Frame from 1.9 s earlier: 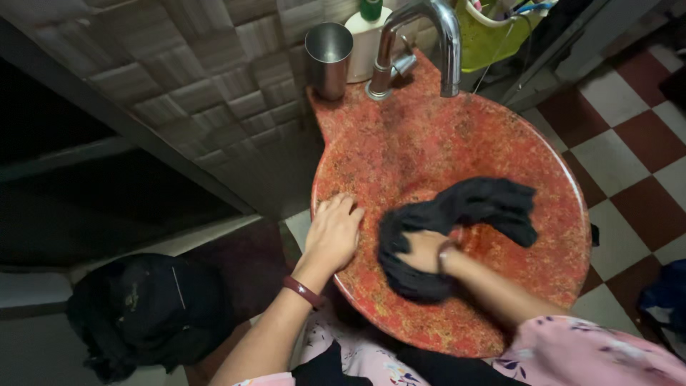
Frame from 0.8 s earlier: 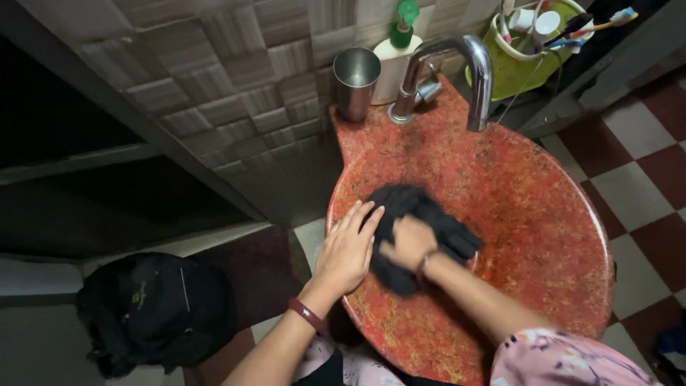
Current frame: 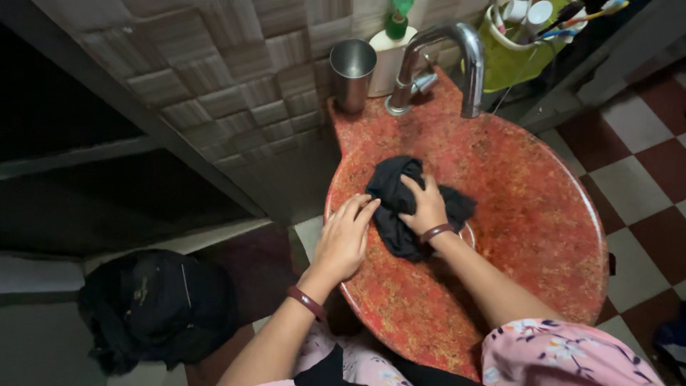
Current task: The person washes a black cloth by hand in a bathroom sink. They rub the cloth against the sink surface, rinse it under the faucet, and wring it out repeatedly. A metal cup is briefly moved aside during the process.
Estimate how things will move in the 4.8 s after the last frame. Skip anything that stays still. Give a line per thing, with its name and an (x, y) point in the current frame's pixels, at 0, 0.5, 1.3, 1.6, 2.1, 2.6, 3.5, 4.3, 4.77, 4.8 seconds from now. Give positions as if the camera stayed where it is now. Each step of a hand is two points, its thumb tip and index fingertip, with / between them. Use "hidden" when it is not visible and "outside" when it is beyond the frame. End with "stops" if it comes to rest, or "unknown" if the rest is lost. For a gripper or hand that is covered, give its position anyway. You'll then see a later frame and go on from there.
black cloth: (409, 204) (466, 215) (396, 228) (387, 211) (376, 194) (409, 160) (412, 170) (403, 165) (388, 188) (382, 194)
left hand: (365, 224)/(375, 200) (361, 227)/(370, 199) (370, 224)/(369, 189) (370, 222)/(368, 187) (366, 221)/(368, 190) (368, 171)/(349, 130) (355, 173)/(353, 135) (353, 173)/(353, 137) (356, 177)/(358, 145) (358, 173)/(357, 141)
right hand: (402, 217)/(405, 179) (471, 196)/(454, 180) (391, 240)/(383, 209) (373, 202)/(386, 175) (373, 178)/(384, 169) (375, 177)/(383, 153) (404, 132)/(412, 107) (381, 138)/(383, 111) (380, 169)/(364, 146) (370, 177)/(354, 159)

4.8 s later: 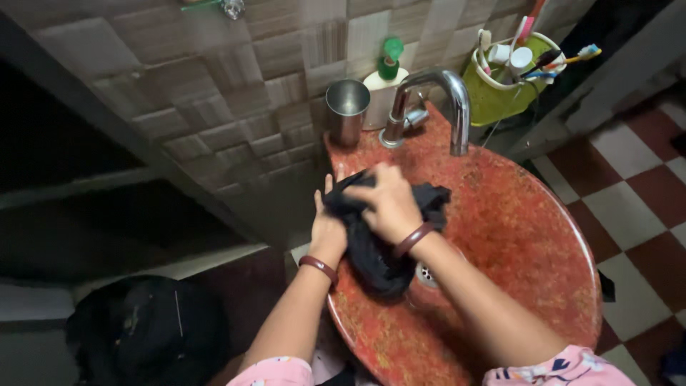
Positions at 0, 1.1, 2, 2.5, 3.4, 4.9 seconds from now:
black cloth: (377, 231) (366, 252) (414, 345) (411, 323) (408, 291) (381, 270)
left hand: (354, 208)/(354, 177) (347, 264)/(313, 242) (344, 268)/(314, 249) (344, 269)/(319, 248) (347, 264)/(320, 245) (347, 263)/(320, 244)
right hand: (366, 214)/(350, 197) (347, 254)/(347, 234) (388, 352)/(383, 318) (384, 328)/(377, 299) (380, 295)/(373, 273) (386, 261)/(377, 241)

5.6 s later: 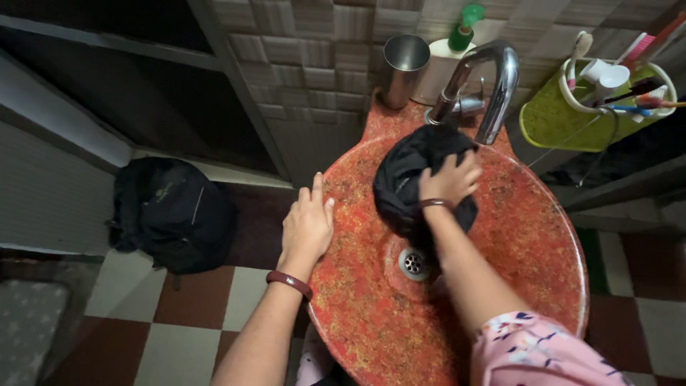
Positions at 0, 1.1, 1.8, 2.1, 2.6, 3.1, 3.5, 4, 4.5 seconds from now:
black cloth: (420, 182) (379, 246) (445, 365) (390, 319) (436, 337) (447, 349) (392, 309) (379, 268) (395, 284)
left hand: (332, 201)/(317, 174) (331, 200)/(316, 173) (330, 202)/(314, 176) (330, 201)/(314, 176) (334, 253)/(312, 220) (332, 248)/(315, 219) stops
right hand: (414, 176)/(430, 162) (366, 236)/(374, 219) outside/(406, 352) (365, 323)/(361, 282) (406, 351)/(390, 316) (423, 376)/(402, 339) (368, 312)/(368, 275) (347, 265)/(356, 236) (371, 289)/(368, 260)

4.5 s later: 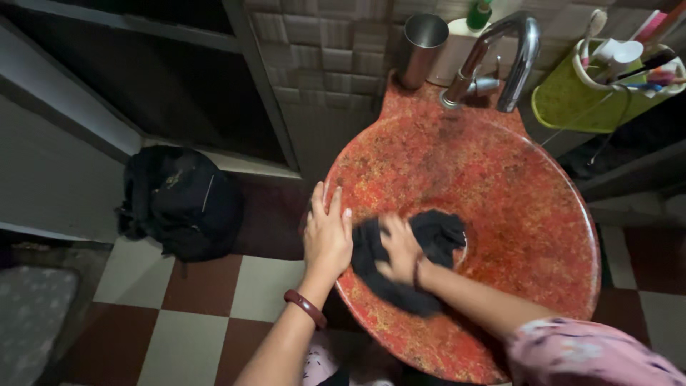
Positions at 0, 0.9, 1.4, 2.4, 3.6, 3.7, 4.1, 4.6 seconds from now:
black cloth: (407, 257) (384, 211) (381, 186) (383, 190) (443, 293) (421, 273) (446, 292) (408, 266)
left hand: (348, 211)/(337, 189) (347, 203)/(331, 178) (343, 207)/(329, 177) (342, 208)/(325, 177) (347, 214)/(328, 185) stops
right hand: (383, 263)/(381, 234) (360, 208)/(366, 181) (355, 187)/(345, 168) (362, 178)/(356, 153) (414, 312)/(399, 277) (396, 277)/(390, 247) (414, 307)/(399, 273) (386, 269)/(382, 240)

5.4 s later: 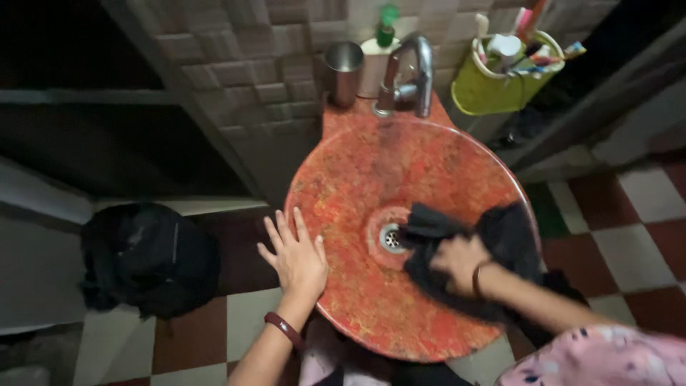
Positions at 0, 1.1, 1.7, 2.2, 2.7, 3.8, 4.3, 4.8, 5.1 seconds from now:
black cloth: (474, 259) (398, 212) (397, 117) (396, 122) (395, 110) (482, 145) (430, 160) (430, 167) (424, 171)
left hand: (321, 238)/(295, 208) (354, 110)/(364, 102) (401, 10)/(408, 38) (404, 7)/(410, 45) (396, 5)/(408, 32) (441, 33)/(441, 26) (386, 121)/(370, 92) (383, 103)/(371, 93) (383, 102)/(372, 92)
right hand: (451, 288)/(435, 266) (403, 182)/(408, 163) (398, 65)/(401, 41) (404, 81)/(399, 60) (400, 79)/(426, 46) (525, 123)/(535, 93) (405, 110)/(425, 87) (415, 113)/(417, 86) (400, 109)/(402, 94)

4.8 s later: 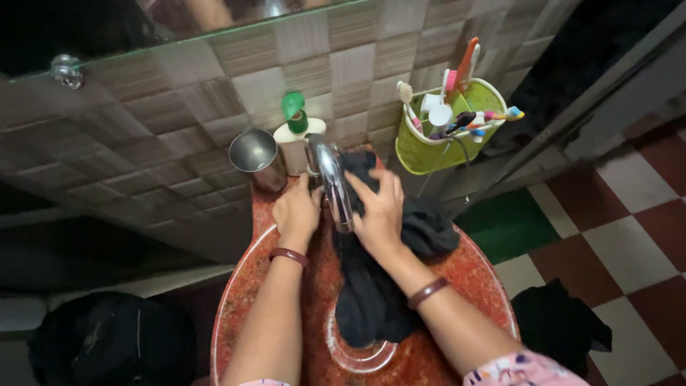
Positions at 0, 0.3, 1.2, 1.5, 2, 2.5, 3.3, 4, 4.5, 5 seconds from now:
black cloth: (381, 257) (376, 259) (380, 266) (382, 266) (380, 290) (383, 284) stops
metal cup: (257, 160) (257, 160) (257, 160) (257, 160) (257, 160) (253, 161) (417, 186) (528, 174) (490, 60) (469, 75)
left hand: (320, 188)/(306, 178) (319, 188)/(306, 177) (320, 185)/(307, 174) (312, 188)/(303, 176) (273, 176)/(217, 157) (279, 172)/(235, 154) (428, 252)/(396, 180) (466, 211)/(450, 166) (461, 156)/(447, 110) (469, 132)/(450, 78)
right hand: (352, 205)/(348, 177) (335, 200)/(335, 183) (354, 208)/(353, 182) (356, 212)/(355, 186) (359, 248)/(350, 230) (381, 196)/(381, 181) (406, 247)/(420, 170) (499, 205)/(544, 161) (484, 97)/(492, 67) (478, 112)/(468, 48)

